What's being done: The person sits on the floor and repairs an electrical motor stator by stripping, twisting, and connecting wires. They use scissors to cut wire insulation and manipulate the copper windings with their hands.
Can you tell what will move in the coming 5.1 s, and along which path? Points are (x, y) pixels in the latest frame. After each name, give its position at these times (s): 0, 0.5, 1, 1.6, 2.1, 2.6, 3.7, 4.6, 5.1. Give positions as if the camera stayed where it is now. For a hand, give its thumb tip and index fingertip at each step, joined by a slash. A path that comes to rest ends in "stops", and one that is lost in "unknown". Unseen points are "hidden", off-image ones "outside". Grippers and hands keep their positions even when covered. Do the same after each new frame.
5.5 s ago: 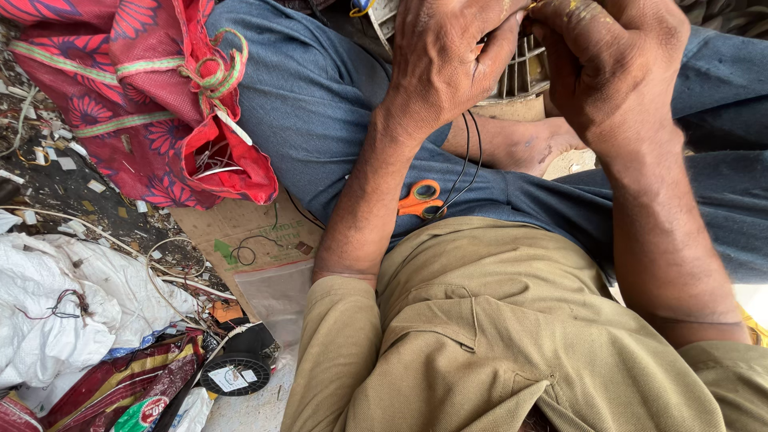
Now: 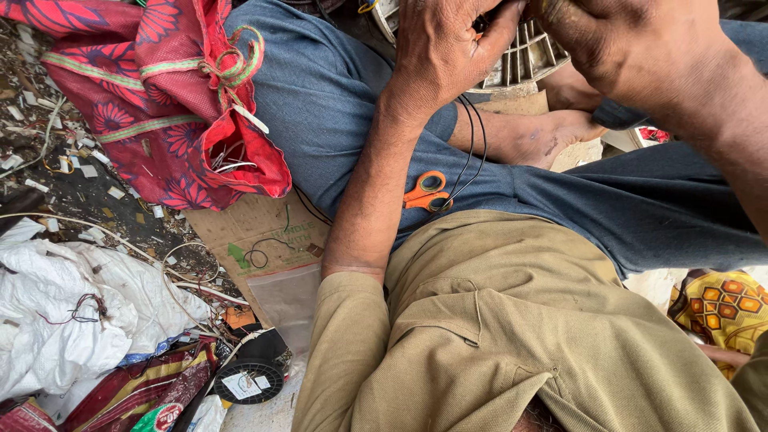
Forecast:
yellow and grey stator lead wires: hidden hidden (500, 2) outside stops
left hand: (519, 10)/(510, 0) (519, 13)/(510, 5) (461, 14)/outside (425, 84)/(424, 70) (350, 102)/(352, 81) (370, 114)/(370, 94) (381, 113)/(379, 94) (510, 69)/(514, 57) (512, 68)/(515, 56)

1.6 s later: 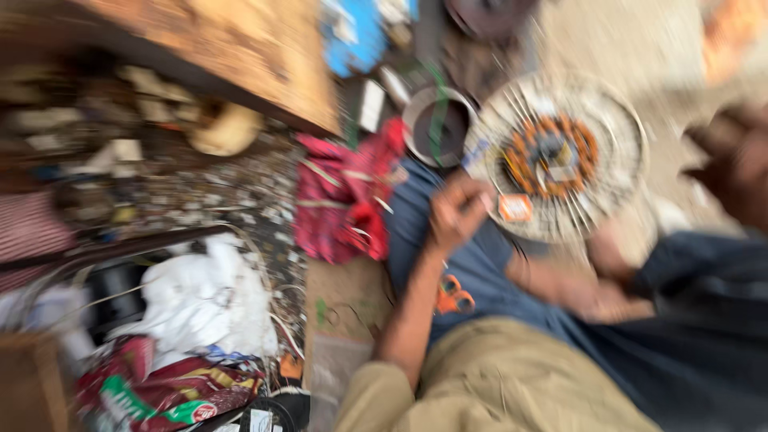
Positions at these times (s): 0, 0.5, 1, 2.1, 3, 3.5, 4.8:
left hand: (485, 198)/(486, 191) (437, 202)/(442, 192) (446, 216)/(450, 205) (453, 217)/(456, 206) (540, 205)/(542, 198) (542, 206)/(544, 200) (552, 195)/(556, 188)
right hand: (681, 169)/(692, 129) (611, 180)/(603, 139) (606, 194)/(601, 156) (617, 203)/(613, 166) (683, 261)/(690, 226) (684, 259)/(691, 225) (690, 253)/(690, 211)

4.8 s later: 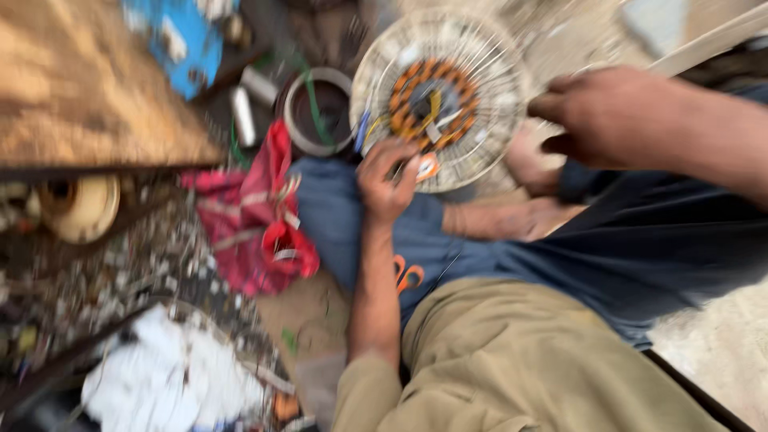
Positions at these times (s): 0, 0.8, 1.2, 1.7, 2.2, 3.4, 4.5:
yellow and grey stator lead wires: (432, 114) (424, 127) (426, 132) (426, 134) (424, 135) stops
left hand: (413, 157)/(410, 149) (411, 149)/(419, 132) (415, 150)/(417, 133) (412, 147)/(418, 130) (413, 138)/(412, 120) (417, 134)/(407, 121) (415, 136)/(417, 122)
right hand: (553, 152)/(536, 111) (438, 146)/(434, 133) (441, 138)/(440, 133) (438, 139)/(439, 134) (439, 140)/(438, 128) (438, 136)/(433, 129) (436, 138)/(439, 134)

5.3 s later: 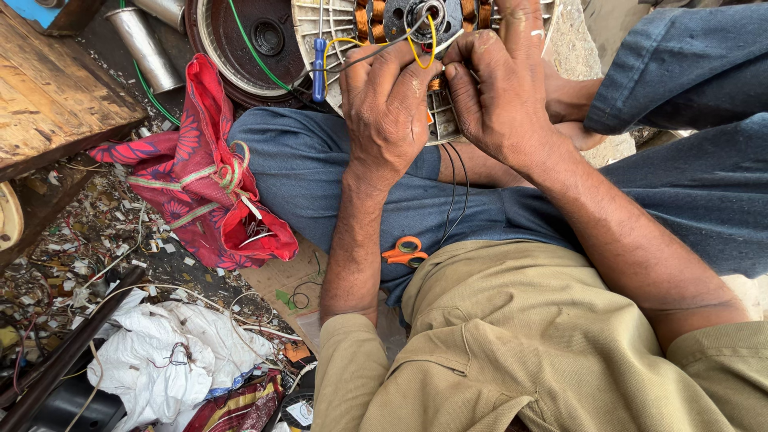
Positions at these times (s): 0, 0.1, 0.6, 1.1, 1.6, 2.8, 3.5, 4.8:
left hand: (431, 74)/(436, 61) (431, 74)/(436, 61) (431, 75)/(437, 60) (430, 78)/(441, 59) (431, 81)/(443, 60) (418, 67)/(411, 42) (412, 65)/(404, 34) (405, 73)/(398, 68)
right hand: (454, 68)/(462, 62) (456, 70)/(462, 61) (458, 74)/(467, 64) (464, 72)/(469, 63) (463, 84)/(459, 67) (435, 75)/(433, 56) (437, 80)/(441, 62) (446, 77)/(426, 60)

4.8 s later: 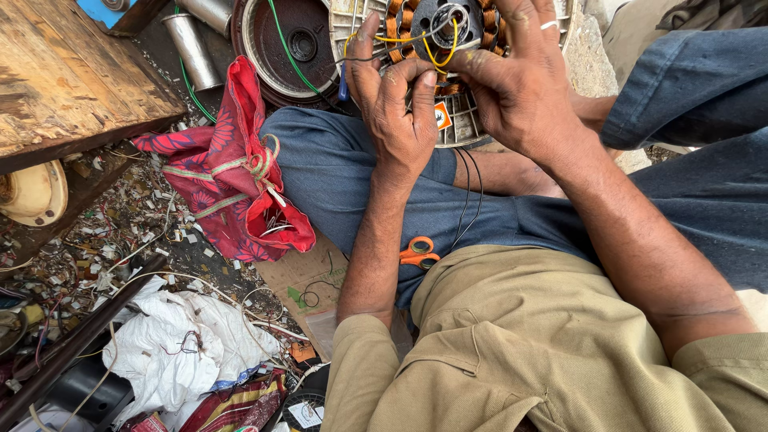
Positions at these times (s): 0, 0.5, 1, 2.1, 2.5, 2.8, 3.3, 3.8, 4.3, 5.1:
yellow and grey stator lead wires: (440, 50) (444, 48) (446, 47) (453, 50) (450, 45) (452, 44) (457, 50) (462, 51) (460, 47) (451, 42)
left hand: (430, 73)/(424, 67) (436, 72)/(427, 68) (438, 79)/(438, 61) (458, 70)/(455, 58) (438, 68)/(433, 57) (438, 65)/(433, 56) (446, 73)/(445, 68) (436, 86)/(449, 73) (460, 86)/(459, 74) (461, 78)/(466, 61)
right hand: (468, 76)/(451, 58) (473, 77)/(457, 56) (470, 76)/(475, 57) (463, 79)/(470, 73) (468, 73)/(469, 44) (470, 69)/(470, 49) (480, 54)/(480, 51) (483, 59)/(485, 53) (475, 57)/(479, 46) (498, 74)/(505, 71)

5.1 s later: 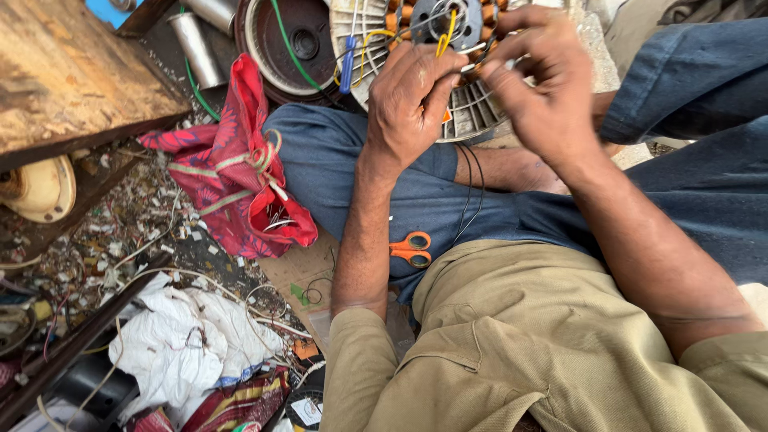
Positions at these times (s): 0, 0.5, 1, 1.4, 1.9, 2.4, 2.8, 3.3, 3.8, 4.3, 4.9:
orange-handled scissors: (408, 250) (409, 259) (389, 264) (394, 268) (511, 164) (474, 109) (472, 114) (473, 116) (472, 111) (470, 113) (499, 132)
yellow and grey stator lead wires: (445, 41) (437, 49) (443, 43) (447, 43) (454, 50) stops
right hand: (492, 71)/(499, 68) (426, 246)/(419, 239) (413, 262)/(408, 250) (419, 259)/(400, 246) (509, 188)/(514, 121) (483, 151)/(488, 89) (486, 149)/(489, 90) (482, 152)/(488, 92) (485, 144)/(484, 85) (481, 147)/(486, 88) (503, 179)/(506, 140)

